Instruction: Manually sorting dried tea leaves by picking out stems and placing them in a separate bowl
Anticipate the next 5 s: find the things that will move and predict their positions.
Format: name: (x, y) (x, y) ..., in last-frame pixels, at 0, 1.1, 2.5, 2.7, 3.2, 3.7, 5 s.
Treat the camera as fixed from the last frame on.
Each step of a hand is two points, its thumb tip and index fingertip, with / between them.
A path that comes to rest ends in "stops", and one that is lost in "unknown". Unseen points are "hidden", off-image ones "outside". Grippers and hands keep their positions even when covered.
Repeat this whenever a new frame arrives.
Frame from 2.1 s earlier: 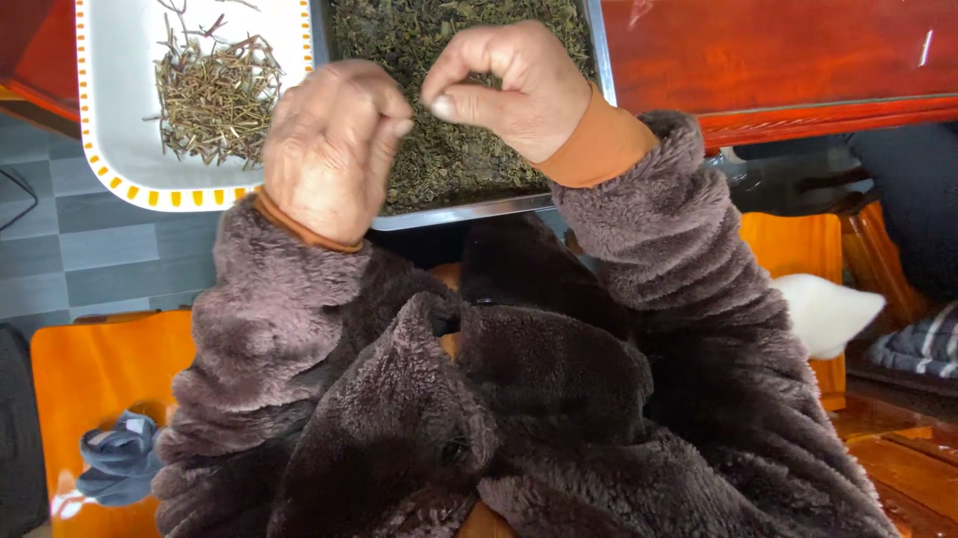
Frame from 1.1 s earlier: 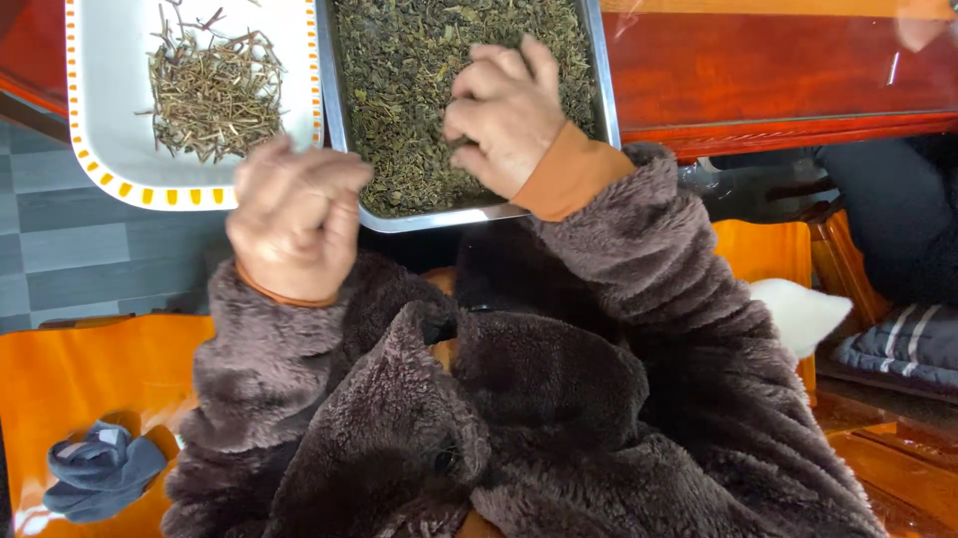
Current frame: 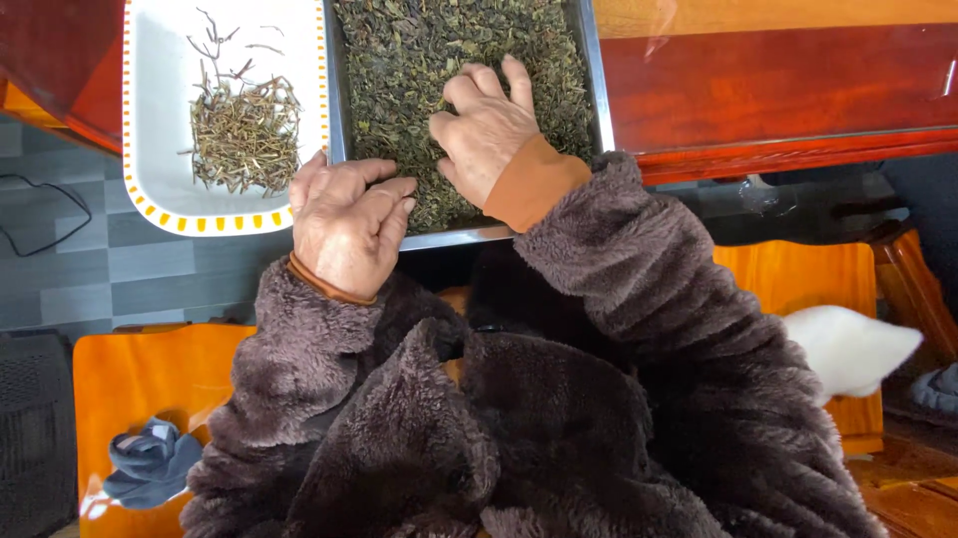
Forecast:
left hand: (410, 196)/(414, 183) (448, 171)/(443, 173) (447, 142)/(434, 137) (441, 146)/(431, 143) (430, 144)/(424, 146) (415, 130)/(421, 135) (376, 155)/(386, 145)
right hand: (447, 167)/(451, 139) (458, 168)/(474, 176) (496, 165)/(503, 168) (495, 165)/(502, 168) (494, 163)/(499, 167) (479, 159)/(481, 159) (471, 164)/(460, 154)

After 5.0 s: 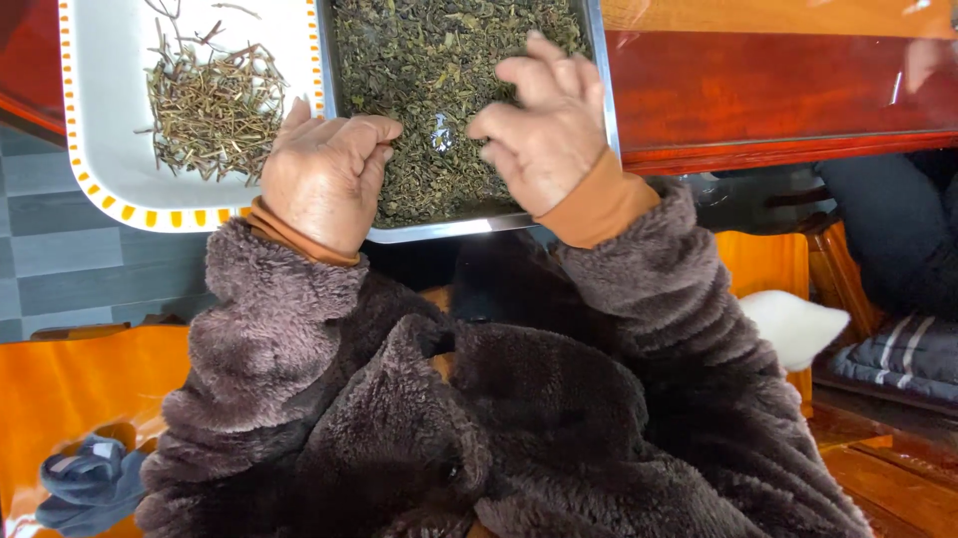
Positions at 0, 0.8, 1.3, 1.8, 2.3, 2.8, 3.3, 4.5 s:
left hand: (382, 140)/(395, 129) (376, 148)/(394, 129) (385, 144)/(396, 129) (384, 147)/(393, 131) (384, 150)/(394, 132) (441, 152)/(439, 138) (458, 148)/(452, 153) (451, 166)/(443, 141)
right hand: (484, 152)/(475, 141) (479, 136)/(475, 137) (495, 145)/(487, 154) (508, 129)/(498, 138) (487, 145)/(480, 149) (484, 146)/(480, 149) (487, 139)/(493, 156) (462, 144)/(466, 148)

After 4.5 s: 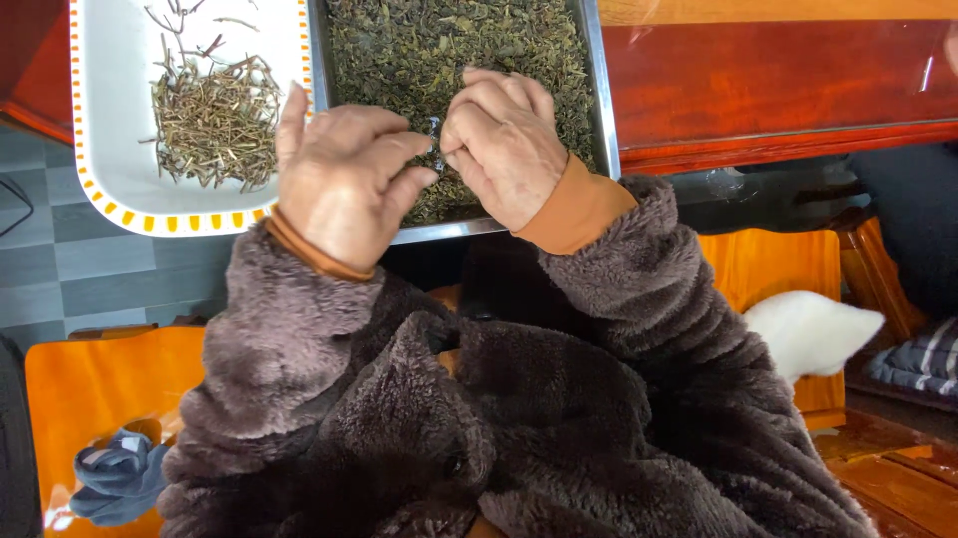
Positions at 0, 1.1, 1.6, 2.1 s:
left hand: (435, 168)/(426, 144) (238, 128)/(225, 112) (412, 166)/(397, 136) (466, 164)/(461, 153)
right hand: (449, 146)/(452, 150) (472, 141)/(470, 154) (469, 142)/(471, 149) (477, 162)/(474, 154)

